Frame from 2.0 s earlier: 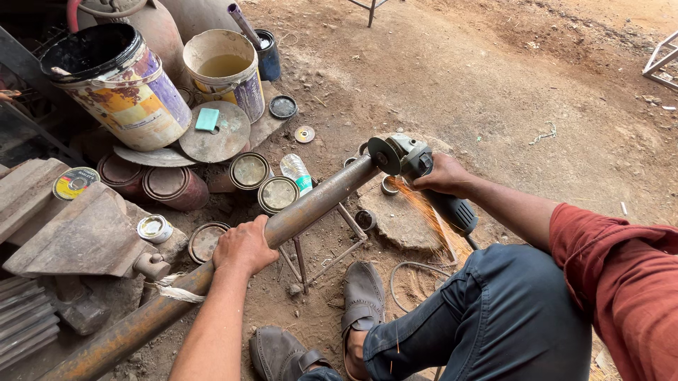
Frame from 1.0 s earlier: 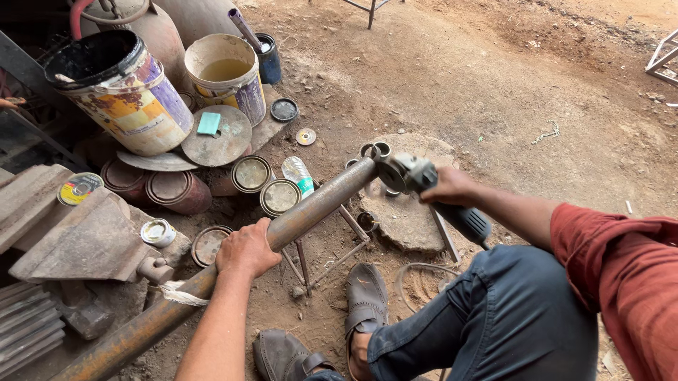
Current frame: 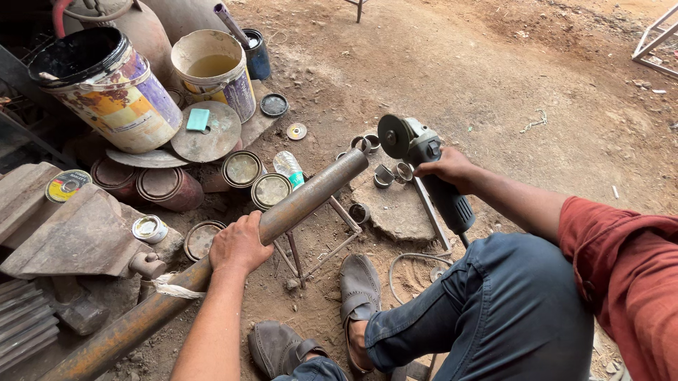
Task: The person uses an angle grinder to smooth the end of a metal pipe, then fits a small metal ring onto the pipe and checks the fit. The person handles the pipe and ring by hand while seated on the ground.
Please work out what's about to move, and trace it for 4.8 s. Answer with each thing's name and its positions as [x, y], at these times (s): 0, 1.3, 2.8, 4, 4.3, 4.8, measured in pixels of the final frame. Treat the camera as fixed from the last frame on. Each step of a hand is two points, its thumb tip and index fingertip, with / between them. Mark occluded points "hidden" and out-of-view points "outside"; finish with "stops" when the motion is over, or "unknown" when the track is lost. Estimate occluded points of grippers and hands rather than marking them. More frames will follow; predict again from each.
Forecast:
angle grinder: [430, 169] [512, 189] [514, 173] stops
long metal pipe: [201, 273] [277, 226] [249, 241] [232, 254] stops
small metal ring: [403, 173] [403, 173] [403, 173] [362, 157] [360, 159] [359, 163]
right hand: [417, 175]/[424, 167] [500, 210]/[498, 205] [481, 195]/[494, 190] [372, 156]/[361, 147] [370, 158]/[361, 149] [362, 138]/[344, 147]

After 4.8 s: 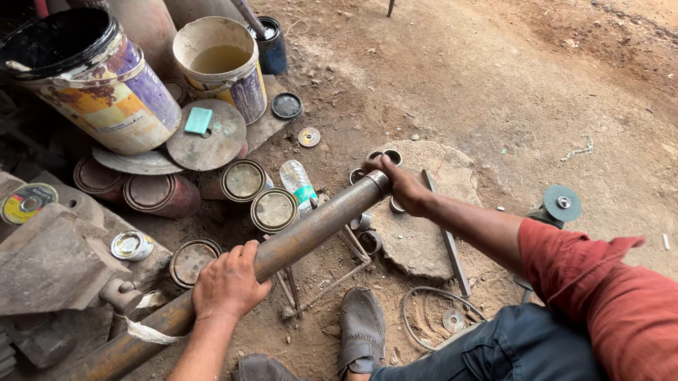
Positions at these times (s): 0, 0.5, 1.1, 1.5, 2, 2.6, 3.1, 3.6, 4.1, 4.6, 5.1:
long metal pipe: [227, 282] [227, 283] [226, 282] [226, 281] [226, 281] [228, 277] [224, 261] [292, 245] [307, 237] [303, 236] [305, 230]
right hand: [387, 157]/[364, 163] [399, 141]/[389, 138] [381, 204]/[359, 175] [382, 204]/[358, 174] [383, 203]/[359, 175] [404, 197]/[385, 146] [519, 301]/[497, 235] [478, 331]/[427, 312] [481, 230]/[471, 200] [443, 237]/[452, 222] [447, 236]/[451, 228]

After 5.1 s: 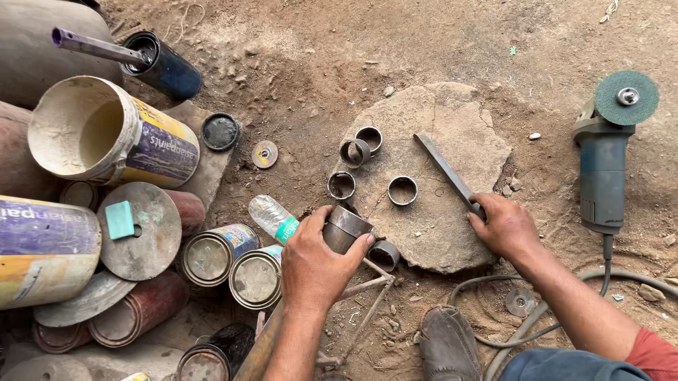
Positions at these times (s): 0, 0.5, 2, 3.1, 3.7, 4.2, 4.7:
angle grinder: [608, 151] [608, 151] [511, 203] [470, 221] [449, 227] stops
long metal pipe: [288, 303] [289, 301] outside outside outside outside outside
left hand: [369, 239]/[328, 211] [359, 243]/[331, 227] [546, 324]/[506, 275] [381, 296]/[370, 288] [317, 296]/[277, 281] [316, 297]/[277, 283] [315, 297]/[276, 286]
right hand: [470, 217]/[473, 203] [546, 180]/[566, 180] [566, 200]/[486, 202] [455, 245]/[461, 216] [436, 257]/[445, 224] [431, 259]/[439, 230] [429, 255]/[439, 218]

